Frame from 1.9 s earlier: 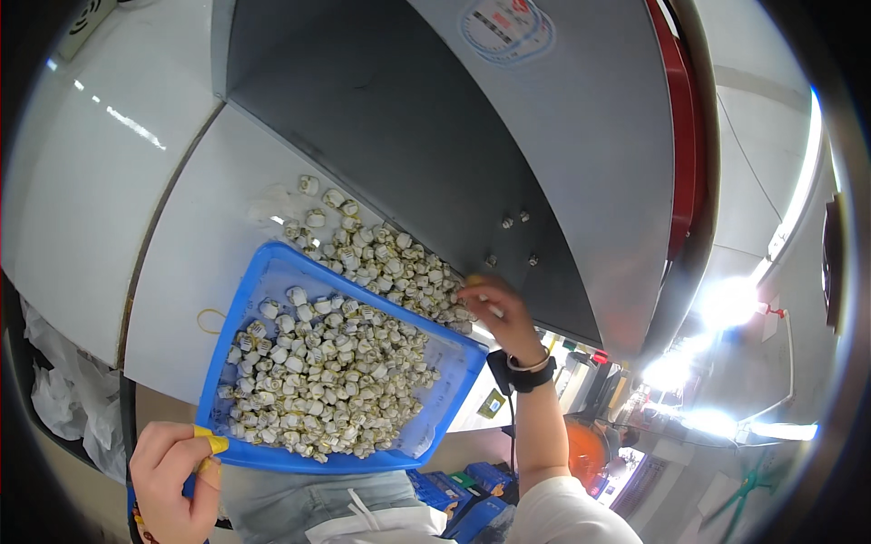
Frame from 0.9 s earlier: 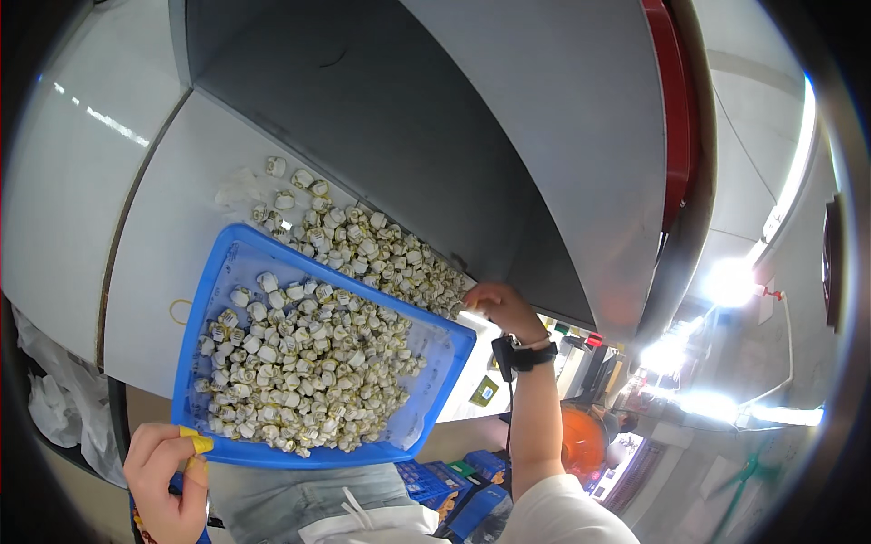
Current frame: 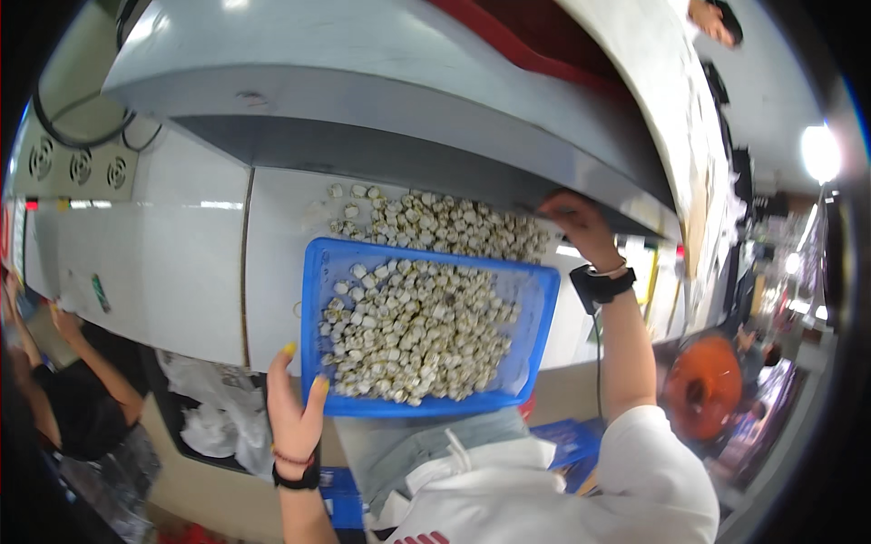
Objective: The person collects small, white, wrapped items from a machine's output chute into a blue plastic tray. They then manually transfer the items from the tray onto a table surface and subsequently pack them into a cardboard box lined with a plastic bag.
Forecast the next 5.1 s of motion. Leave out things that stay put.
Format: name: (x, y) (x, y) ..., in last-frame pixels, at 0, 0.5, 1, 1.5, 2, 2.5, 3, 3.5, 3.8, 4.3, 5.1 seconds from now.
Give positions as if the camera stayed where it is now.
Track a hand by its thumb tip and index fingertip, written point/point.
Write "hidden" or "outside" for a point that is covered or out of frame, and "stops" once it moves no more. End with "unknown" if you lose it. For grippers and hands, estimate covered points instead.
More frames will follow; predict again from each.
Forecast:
blue plastic tray: (425, 330) (426, 323) (434, 348) (476, 363) (444, 379) (438, 377) (438, 377) (441, 374) (448, 375) stops
pile of small white items: (442, 226) (442, 226) (442, 226) (442, 226) (442, 226) (442, 226) (442, 226) (487, 218) (507, 244) (529, 258) (516, 276)
left hand: (320, 382)/(289, 355) (305, 323)/(304, 316) (294, 318)/(296, 327) (379, 382)/(385, 379) (387, 382)/(388, 353) (341, 227)/(347, 203) (327, 213)/(322, 168) (445, 259)/(437, 217) (461, 356)/(461, 322) (469, 359)/(480, 321) (463, 352)/(474, 326)
right hand: (553, 216)/(548, 211) (512, 341)/(510, 335) (515, 385)/(516, 379) (461, 438)/(457, 410) (421, 419)/(424, 422) (424, 412)/(428, 414) (425, 408)/(428, 411) (430, 406)/(434, 404) (433, 405)/(437, 400) stops

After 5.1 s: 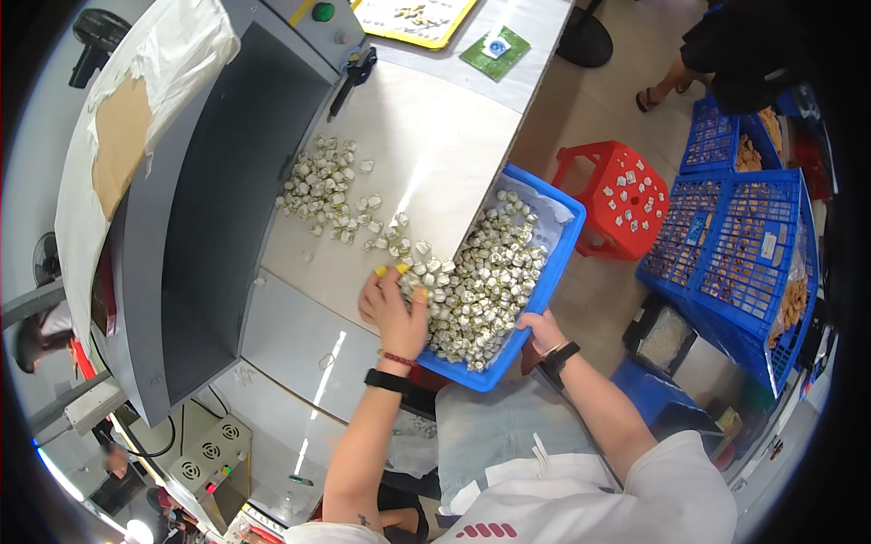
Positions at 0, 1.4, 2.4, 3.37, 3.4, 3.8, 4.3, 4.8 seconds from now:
blue plastic tray: (495, 276) (475, 271) (480, 276) stops
pile of small white items: (351, 211) (358, 193) (352, 194) (353, 186) (355, 187) (344, 169) stops
left hand: (422, 292)/(397, 270) (348, 194)/(343, 174) (290, 240)/(263, 229) (342, 240)/(332, 218) (362, 243)/(353, 217) (496, 319)/(491, 287) (475, 306)/(483, 280) (480, 273)/(469, 266)

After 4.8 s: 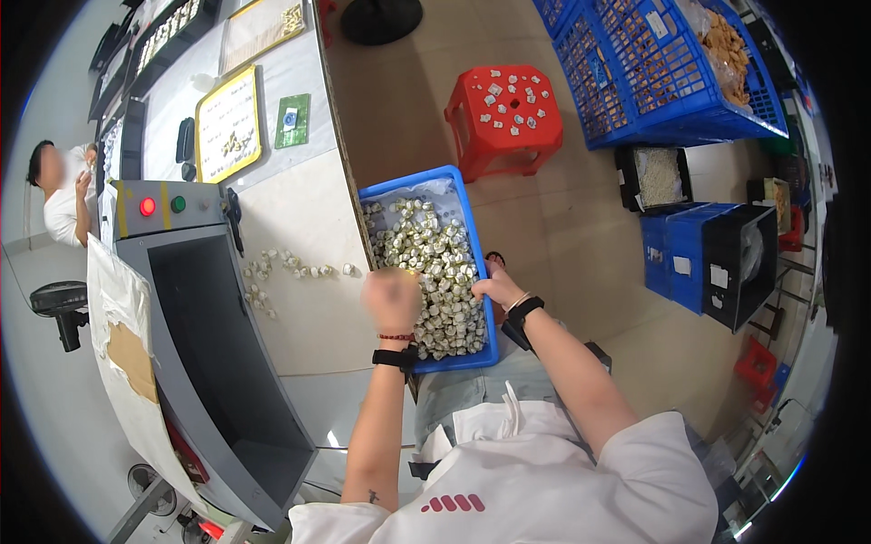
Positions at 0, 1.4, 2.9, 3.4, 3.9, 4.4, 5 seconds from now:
blue plastic tray: (429, 269) (428, 307) (471, 255) (516, 203) (547, 184) (619, 209) (606, 193)
left hand: (414, 276)/(404, 277) (344, 395)/(320, 403) (462, 359)/(438, 353) (521, 352)/(490, 356) (524, 290)/(506, 261) (559, 320)/(539, 294) (537, 322)/(508, 283)
right hand: (476, 291)/(466, 269) (482, 259)/(479, 245) (542, 248)/(528, 230) (569, 195)/(574, 195) (596, 176)/(596, 170) (647, 186)/(646, 176) (637, 172)/(622, 149)

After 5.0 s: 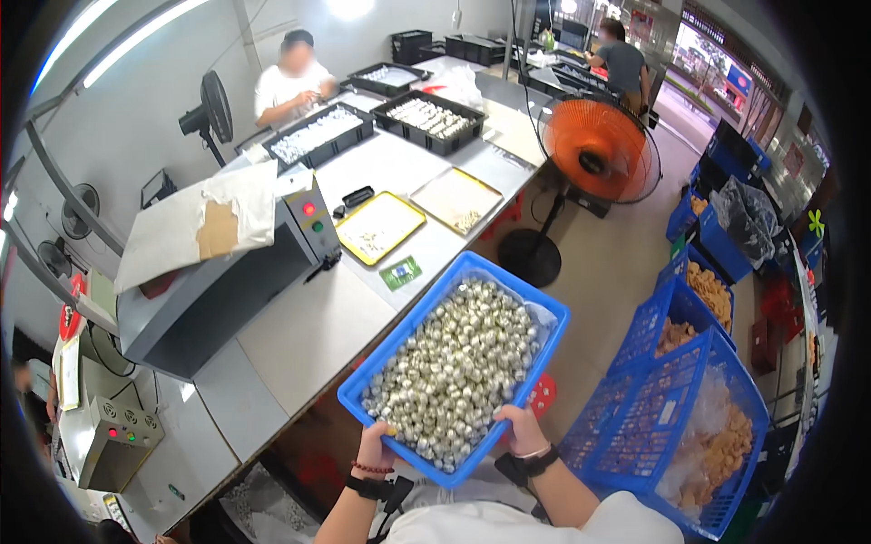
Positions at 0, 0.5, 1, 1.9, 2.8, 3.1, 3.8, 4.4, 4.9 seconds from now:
blue plastic tray: (455, 367) (444, 244) (459, 126) (429, 120) stops
paper-covered cardboard sheet: (201, 226) (201, 226) (201, 226) (201, 226) (197, 230) (194, 198) (210, 414) outside hidden
left hand: (389, 424)/(397, 402) (288, 415)/(308, 407) (311, 404)/(329, 399) (397, 328)/(403, 344) (375, 509)/(377, 505) (361, 503)/(358, 496) (194, 463)/(186, 458) outside outside
right hand: (499, 408)/(504, 397) (509, 297)/(504, 295) (506, 156)/(497, 155) (469, 173)/(480, 187) (271, 218)/(271, 230) (252, 208)/(247, 203) (294, 316)/(265, 329) (329, 536)/(300, 541) outside

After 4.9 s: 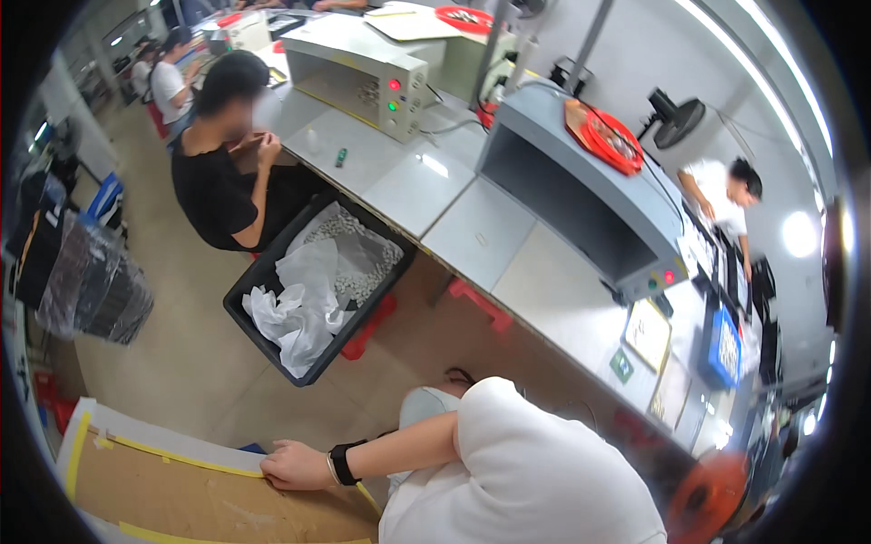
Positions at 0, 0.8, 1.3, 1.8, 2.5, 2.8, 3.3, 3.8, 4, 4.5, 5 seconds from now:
paper-covered cardboard sheet: (204, 496) (115, 351) (65, 330) (58, 244) (74, 160) (97, 127) (106, 120) stops
left hand: outside (165, 449)/(163, 444) (91, 406)/(86, 396) (54, 278)/(53, 278) (66, 185)/(67, 186) (86, 146)/(88, 145) (96, 122)/(99, 120) (95, 118)/(99, 118) (95, 120)/(99, 120) (94, 117)/(99, 115) (93, 115)/(98, 113)
right hand: (276, 478)/(275, 472) (206, 368)/(204, 350) (104, 329)/(115, 297) (82, 231)/(92, 204) (88, 146)/(88, 138) (97, 126)/(96, 116) (107, 109)/(110, 101) (91, 111)/(93, 107) stops

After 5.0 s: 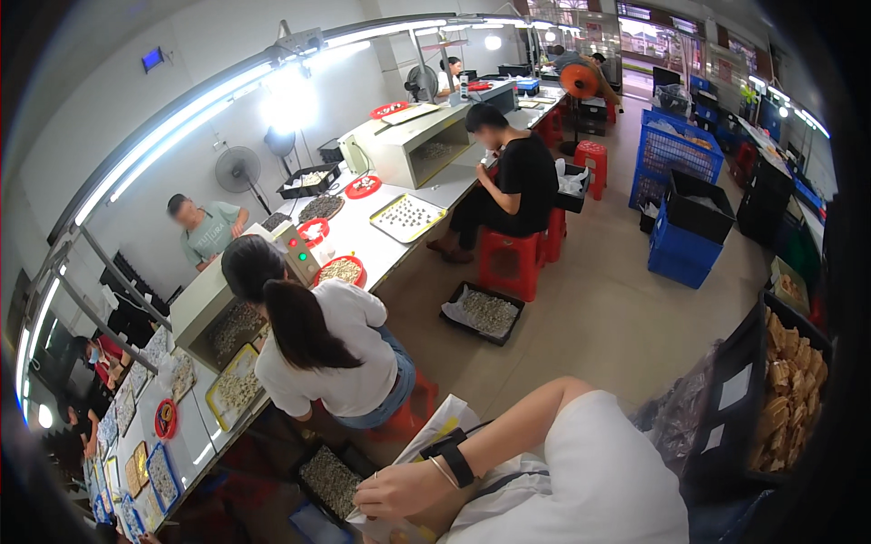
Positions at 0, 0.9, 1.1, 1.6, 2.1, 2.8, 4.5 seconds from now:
paper-covered cardboard sheet: (429, 456) (311, 519) (289, 515) (385, 489) (507, 387) (581, 209) (614, 121)
left hand: (398, 534)/(380, 527) outside outside (318, 542)/(319, 535) (438, 397)/(435, 384) (535, 208)/(534, 206) (592, 119)/(591, 119)
right hand: (380, 513)/(375, 506) (270, 496)/(267, 488) (259, 456)/(257, 446) (451, 391)/(453, 389) (659, 325)/(652, 330) (673, 217)/(670, 223) (638, 115)/(632, 119)

